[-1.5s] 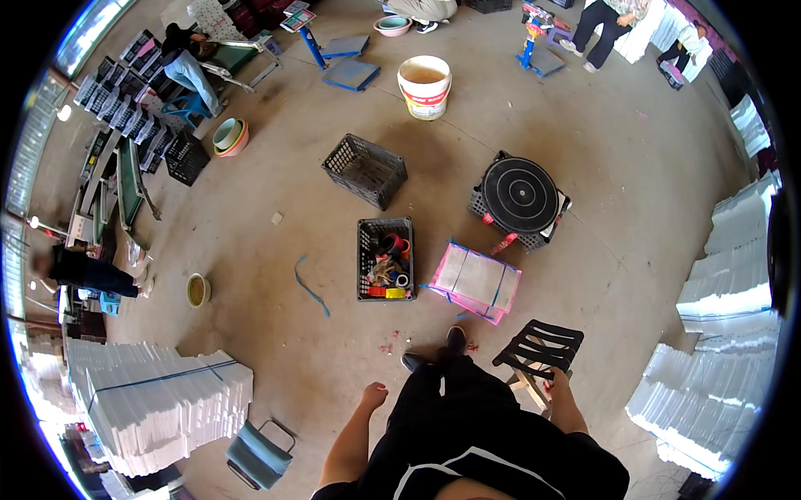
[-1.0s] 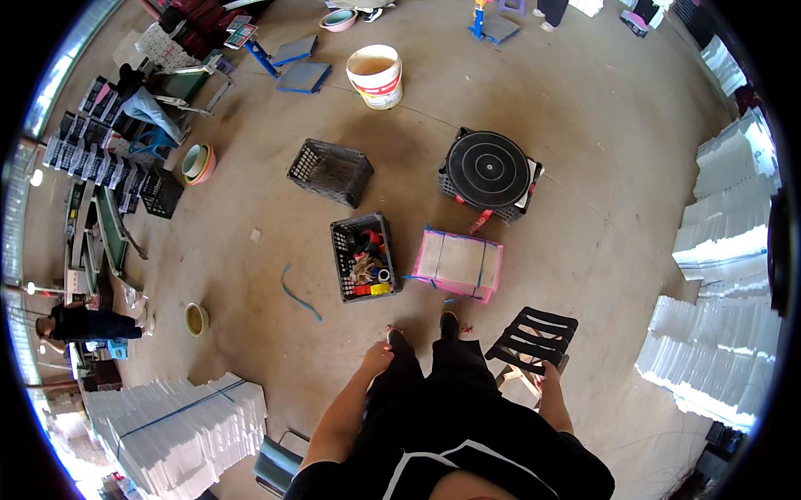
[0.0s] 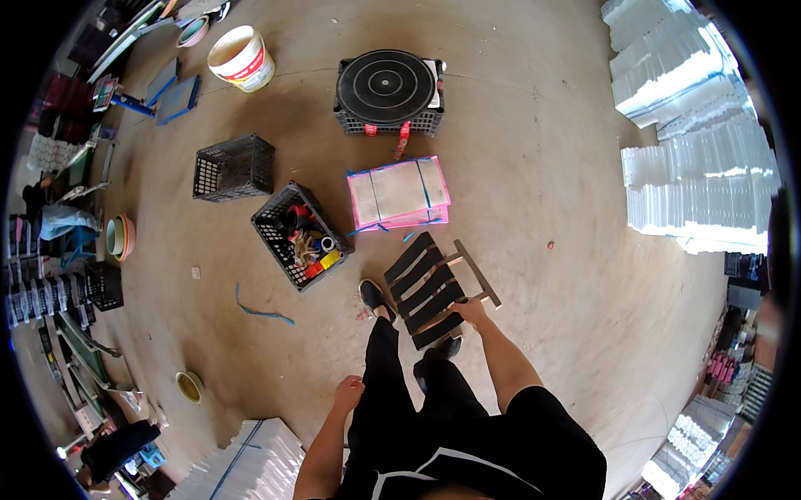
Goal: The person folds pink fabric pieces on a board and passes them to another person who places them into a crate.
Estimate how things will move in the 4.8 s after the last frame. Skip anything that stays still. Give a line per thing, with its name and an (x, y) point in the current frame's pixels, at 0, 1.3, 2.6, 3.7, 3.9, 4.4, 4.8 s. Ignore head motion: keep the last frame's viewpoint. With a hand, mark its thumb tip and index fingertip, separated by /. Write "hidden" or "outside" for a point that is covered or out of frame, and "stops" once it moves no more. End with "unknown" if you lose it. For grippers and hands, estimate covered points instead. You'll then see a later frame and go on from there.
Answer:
folding stool with black straps: (428, 290) (465, 295) (465, 295) (451, 285) (443, 268) stops
left hand: (361, 384)/(359, 379) (420, 376)/(416, 366) (444, 324)/(443, 319) (391, 241)/(390, 237) (389, 237)/(387, 234) (396, 236)/(394, 231) (408, 203)/(405, 195)
right hand: (453, 304)/(458, 305) (493, 370)/(492, 369) (501, 294)/(502, 294) (436, 290)/(432, 280) (432, 286)/(428, 277) (437, 222)/(436, 219) (425, 187)/(424, 184)

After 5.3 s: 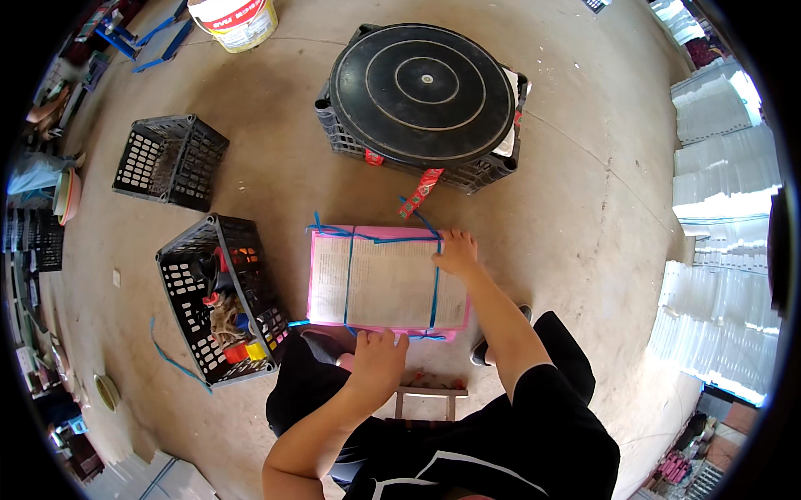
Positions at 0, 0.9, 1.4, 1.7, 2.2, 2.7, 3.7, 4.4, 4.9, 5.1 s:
blue plastic strap: (437, 272) (446, 274) (444, 282) (451, 280) (493, 265) (490, 294) stops
blue plastic strap: (349, 274) (349, 274) (349, 274) (349, 274) (349, 274) (357, 273) (308, 286) stops
left hand: (399, 360)/(405, 334) (413, 362)/(420, 348) (427, 377)/(426, 347) (426, 371)/(426, 344) (438, 368)/(441, 349) (426, 368)/(424, 352) (434, 370)/(433, 354) (429, 362)/(432, 351) (414, 357)/(414, 350) (424, 352)/(428, 342)
right hand: (439, 255)/(446, 235) (463, 250)/(460, 257) (448, 270)/(447, 261) (455, 260)/(451, 267) (529, 225)/(545, 203) (356, 235)/(356, 229) (426, 245)/(429, 224) (457, 278)/(460, 262) (444, 303)/(443, 296) (450, 319)/(448, 314)

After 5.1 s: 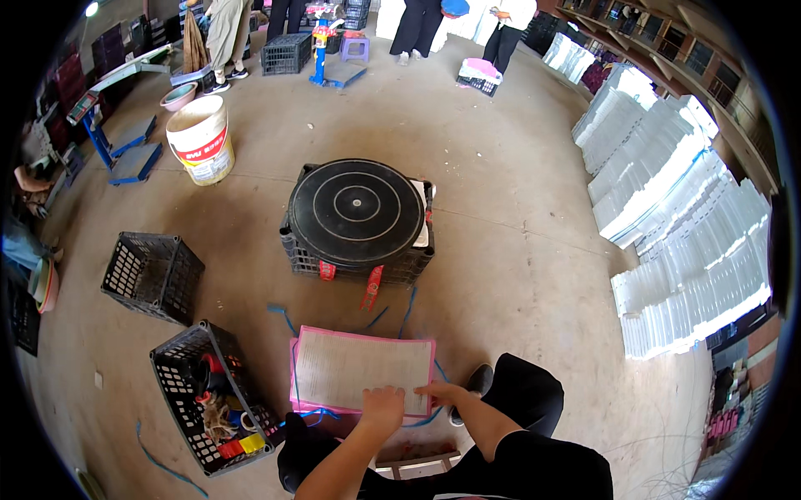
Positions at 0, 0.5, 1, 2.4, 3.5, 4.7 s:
left hand: (397, 406)/(397, 398) (379, 406)/(376, 395) (398, 424)/(394, 412) (381, 421)/(379, 409) (385, 414)/(382, 402) (380, 443)/(376, 429)
right hand: (416, 390)/(415, 388) (424, 389)/(422, 386) (417, 395)/(419, 393) (426, 397)/(423, 391) (423, 403)/(418, 391) (407, 434)/(412, 419)

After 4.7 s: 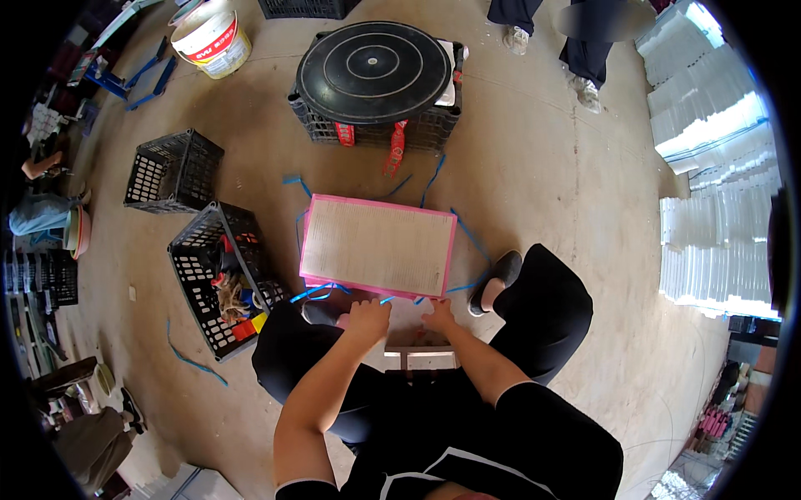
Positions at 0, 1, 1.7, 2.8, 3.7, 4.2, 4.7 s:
blue plastic strap: (474, 241) (459, 280) (441, 241) (438, 223) (471, 259) (446, 310) (454, 314)
left hand: (386, 323)/(384, 307) (427, 306)/(427, 291) (426, 248)/(434, 257) (432, 223)/(434, 219) (470, 318)/(469, 311) (413, 329)/(419, 317) (404, 297)/(407, 286)
right hand: (422, 316)/(431, 300) (425, 313)/(427, 310) (427, 190)/(424, 195) (437, 240)/(436, 235) (451, 215)/(453, 192) (516, 133)/(512, 127) (477, 246)/(475, 236)

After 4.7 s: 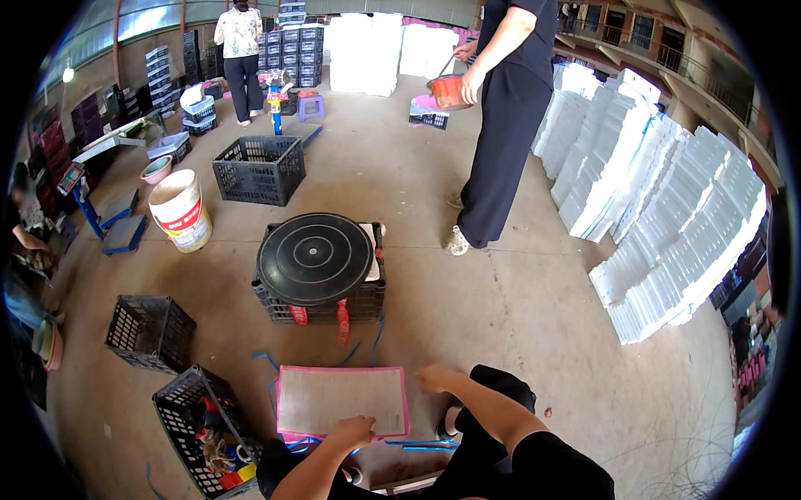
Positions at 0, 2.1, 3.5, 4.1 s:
beige paper cover sheet: (342, 400) (478, 330) (267, 411) (336, 423)
left hand: (368, 433)/(369, 425) (385, 407)/(379, 385) (245, 409)/(251, 403) (326, 402)/(339, 391)
right hand: (421, 382)/(417, 375) (537, 308)/(535, 303) (386, 413)/(377, 403) (322, 442)/(318, 421)

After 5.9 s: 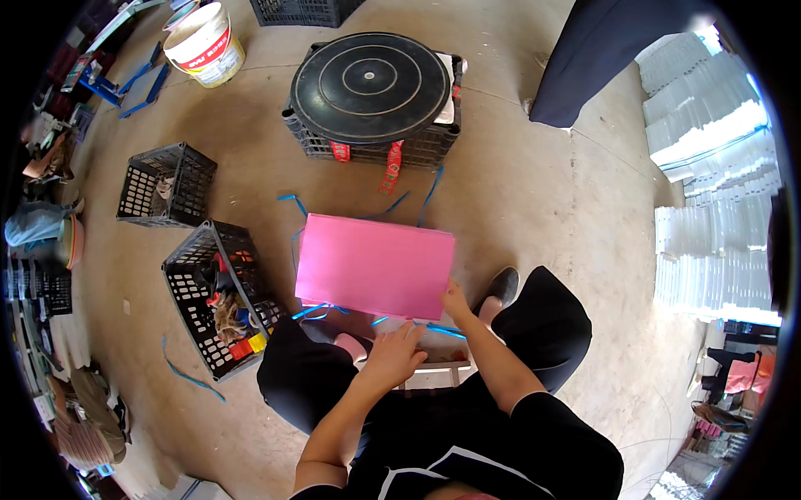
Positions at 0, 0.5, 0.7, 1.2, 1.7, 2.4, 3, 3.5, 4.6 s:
pink fabric sheet: (376, 266) (377, 264) (385, 263) (388, 266) (376, 264) (360, 263) (354, 265) stops
left hand: (422, 357)/(420, 328) (423, 331)/(419, 306) (391, 286)/(380, 266) (337, 293)/(313, 292) (381, 278)/(369, 266) (353, 262)/(349, 261) (334, 259)/(326, 254) stops
right hand: (439, 292)/(442, 278) (434, 280)/(433, 275) (453, 277)/(450, 273) (462, 276)/(457, 271) (445, 276)/(445, 271) (363, 293)/(361, 269) (377, 276)/(372, 252) (376, 239)/(381, 214) (367, 289)/(359, 269)

